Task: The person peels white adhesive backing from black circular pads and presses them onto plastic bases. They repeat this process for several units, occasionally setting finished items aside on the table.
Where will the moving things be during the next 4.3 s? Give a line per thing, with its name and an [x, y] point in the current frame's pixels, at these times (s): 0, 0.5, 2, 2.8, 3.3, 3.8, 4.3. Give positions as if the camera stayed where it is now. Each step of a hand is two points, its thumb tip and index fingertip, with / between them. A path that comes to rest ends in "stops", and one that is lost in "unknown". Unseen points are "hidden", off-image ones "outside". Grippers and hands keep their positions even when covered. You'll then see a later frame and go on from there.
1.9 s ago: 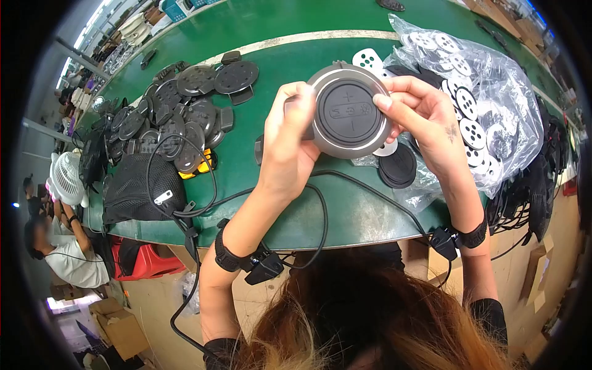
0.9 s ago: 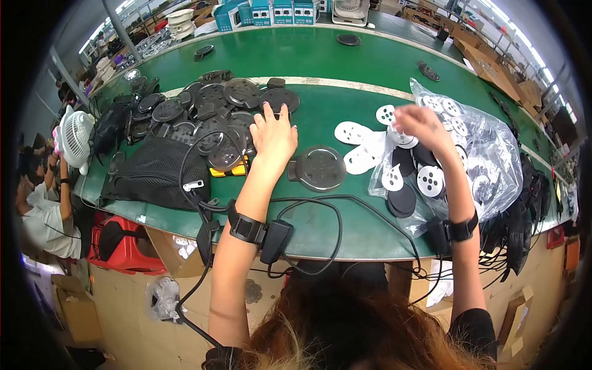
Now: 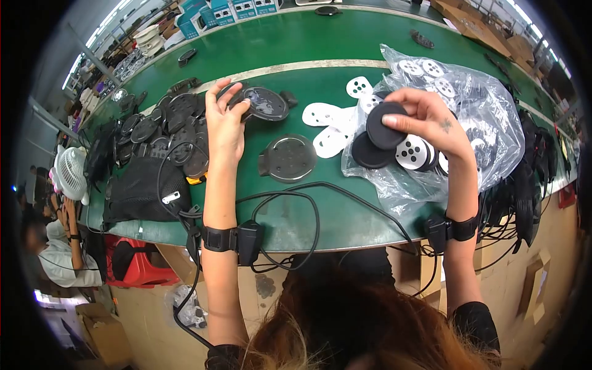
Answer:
smoky round plastic base: [264, 104] [302, 178] [334, 180] [348, 198] [354, 211] [354, 200] [327, 182]
smoky round plastic base: [268, 104] [297, 148] stops
black circular pad: [387, 125] [365, 110] [348, 117] [357, 112] [358, 115] [357, 106] [373, 134]
white backing paper with holes: hidden hidden [361, 108] [357, 80] stops
left hand: [249, 100]/[228, 82] [303, 111]/[320, 118] [334, 132]/[325, 140] [331, 126]/[338, 138] [342, 137]/[361, 146] [338, 131]/[356, 143] [298, 109]/[322, 116]
right hand: [388, 118]/[385, 113] [379, 114]/[378, 102] [379, 108]/[374, 107] [354, 162]/[347, 82] [369, 145]/[346, 89] [378, 113]/[368, 99] [387, 124]/[382, 123]

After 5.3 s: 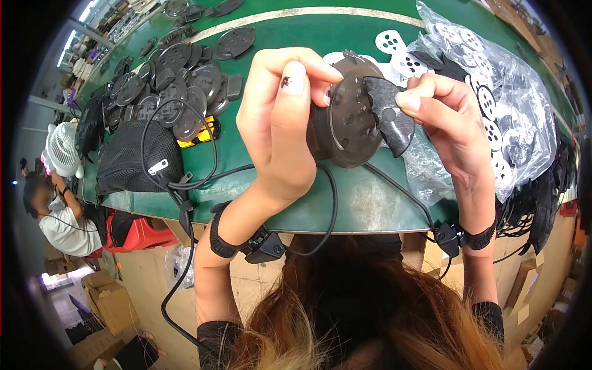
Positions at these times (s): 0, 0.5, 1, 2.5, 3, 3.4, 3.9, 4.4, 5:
smoky round plastic base: [352, 113] [358, 117] [358, 120] [423, 81] outside outside stops
smoky round plastic base: [235, 43] [235, 43] [235, 43] [235, 43] [235, 43] [235, 43] [246, 46] [284, 32] [310, 166]
black circular pad: [389, 115] [383, 117] [379, 113] [424, 83] outside outside stops
black circular pad: [403, 109] [403, 109] [403, 109] [403, 109] [403, 109] [403, 109] [398, 108] [410, 100] [403, 76]
white backing paper with holes: hidden hidden hidden hidden hidden hidden hidden [409, 100] [402, 77]
left hand: [287, 69]/[320, 68] [315, 76]/[344, 81] [308, 66]/[334, 69] [362, 90]/[310, 7] [262, 53]/[239, 36] [269, 74]/[254, 49] [275, 66]/[258, 39] [246, 35]/[259, 25] [365, 90]/[377, 79]
right hand: [412, 104]/[406, 106] [403, 111]/[402, 113] [394, 104]/[396, 106] [414, 74]/[405, 91] outside/[389, 2] [396, 28]/[395, 29] [391, 123]/[398, 84] [423, 96]/[415, 84] [425, 71]/[415, 44]

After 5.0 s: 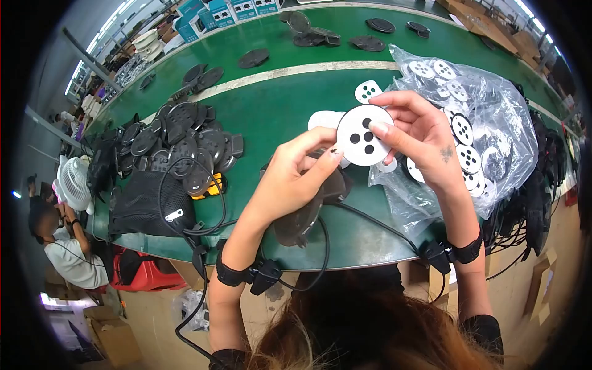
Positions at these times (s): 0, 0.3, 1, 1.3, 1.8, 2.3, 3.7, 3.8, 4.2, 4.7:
smoky round plastic base: [298, 215] [313, 216] [349, 207] [355, 208] [318, 202] [296, 212] [347, 161] [349, 156] [340, 161] [341, 148]
black circular pad: [364, 135] [356, 126] [340, 128] [344, 127] [349, 125] [343, 108] [436, 88] [437, 94] [389, 143] [380, 148]
white backing paper with holes: [364, 135] [356, 126] [343, 126] [346, 126] [379, 107] hidden hidden hidden hidden hidden
left hand: [337, 151]/[347, 139] [340, 152]/[349, 138] [339, 160]/[342, 143] [342, 165]/[344, 145] [322, 141]/[331, 145] [310, 130]/[337, 143] [301, 125]/[324, 115] [303, 123]/[321, 114] [301, 131]/[313, 119] [316, 161]/[282, 140]
right hand: [380, 128]/[373, 104] [369, 138]/[373, 124] [360, 163]/[360, 145] [362, 164]/[363, 149] [406, 118]/[400, 109] [382, 123]/[376, 74] [454, 91]/[440, 90] [454, 95]/[441, 96] [406, 136]/[413, 140] [403, 141]/[401, 141]

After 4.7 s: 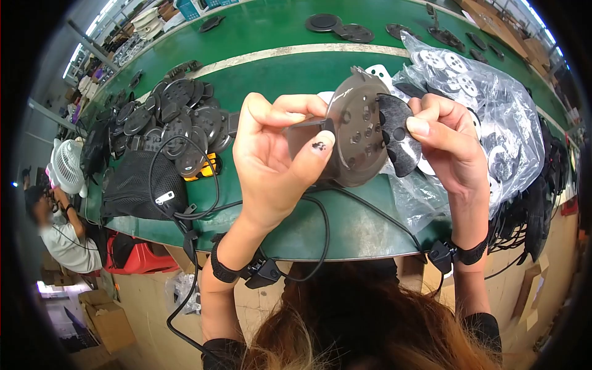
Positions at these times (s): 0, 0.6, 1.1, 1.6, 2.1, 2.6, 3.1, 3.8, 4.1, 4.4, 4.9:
smoky round plastic base: [357, 129] [359, 131] [365, 133] [361, 135] [364, 122] [361, 133] [365, 95] outside stops
smoky round plastic base: [317, 141] [317, 141] [317, 141] [317, 141] [317, 141] [317, 141] [317, 141] [299, 159] [300, 134] [311, 119] [301, 208]
black circular pad: [399, 134] [390, 134] [388, 136] [383, 136] [373, 119] [363, 135] [368, 93] outside stops
black circular pad: [432, 156] [432, 156] [432, 156] [432, 156] [432, 156] [432, 156] [432, 156] [431, 156] [431, 156] [433, 115] [417, 122]
white backing paper with holes: [432, 156] [432, 156] [432, 156] [432, 156] [432, 156] [432, 156] [432, 156] [431, 156] [431, 156] [433, 115] [417, 122]
left hand: [324, 144]/[285, 117] [337, 155]/[297, 127] [345, 157]/[302, 130] [340, 149]/[303, 124] [342, 152]/[300, 129] [332, 124]/[299, 92] [283, 86]/[270, 77] [306, 146]/[283, 118] [301, 121]/[289, 101] [304, 103]/[300, 83] [334, 117]/[361, 131]
right hand: [422, 129]/[419, 129] [411, 129]/[413, 130] [403, 132]/[409, 133] [395, 134]/[403, 136] [367, 152]/[386, 108] [383, 114]/[377, 102] [391, 74]/[382, 80] [421, 168]/[432, 133] [425, 153]/[429, 129] [434, 106]/[437, 104] [432, 110]/[423, 92]

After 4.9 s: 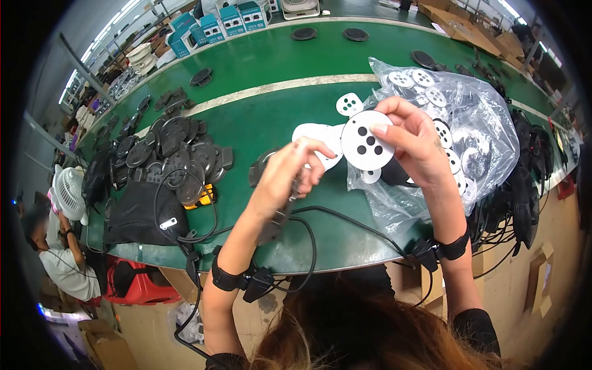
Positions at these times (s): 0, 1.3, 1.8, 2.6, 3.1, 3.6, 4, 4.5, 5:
smoky round plastic base: [276, 211] [310, 211] [309, 209] [297, 206] [284, 198] [267, 198] [266, 216] [272, 219] [274, 222]
black circular pad: [368, 140] [323, 141] [322, 141] [324, 148] [309, 134] [308, 135] [330, 192] [337, 191] [342, 198]
white backing paper with holes: [368, 140] [324, 142] [323, 141] [333, 145] [329, 133] [360, 106] [323, 117] stops
left hand: [303, 146]/[328, 154] [320, 166]/[323, 147] [319, 165]/[323, 148] [310, 156]/[312, 152] [291, 145]/[293, 139] [279, 143]/[285, 137] [302, 176]/[312, 170] [311, 178]/[323, 174] [316, 186]/[328, 179]
right hand: [380, 128]/[375, 114] [336, 160]/[330, 149] [335, 159]/[330, 146] [345, 153]/[343, 147] [344, 134]/[342, 130] [373, 110]/[369, 103] [378, 179]/[319, 182] [400, 173]/[312, 182] [395, 179]/[313, 191]

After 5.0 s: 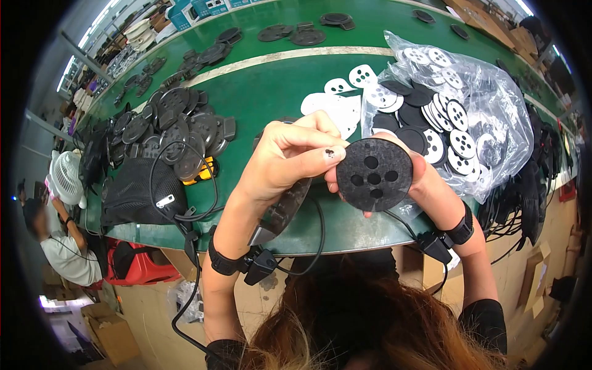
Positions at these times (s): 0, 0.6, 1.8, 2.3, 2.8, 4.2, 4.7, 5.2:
smoky round plastic base: [287, 202] [264, 164] [287, 162] [319, 98] [336, 119] [343, 122] [350, 107] [349, 123]
black circular pad: [374, 175] [373, 125] [338, 156] [360, 128] [373, 118] [365, 121] [358, 105] [350, 125]
left hand: [335, 159]/[349, 152] [256, 84]/[288, 127] [288, 104]/[298, 123] [261, 83]/[327, 91] [290, 96]/[320, 117] [317, 113]/[334, 127] [332, 130]/[338, 126] [333, 119]/[338, 104]
right hand: [429, 158]/[329, 165] [382, 114]/[384, 130] [357, 140]/[351, 151] [380, 120]/[378, 127] [387, 107]/[385, 114] [375, 113]/[378, 114] [363, 130]/[372, 91] [370, 109]/[367, 101]

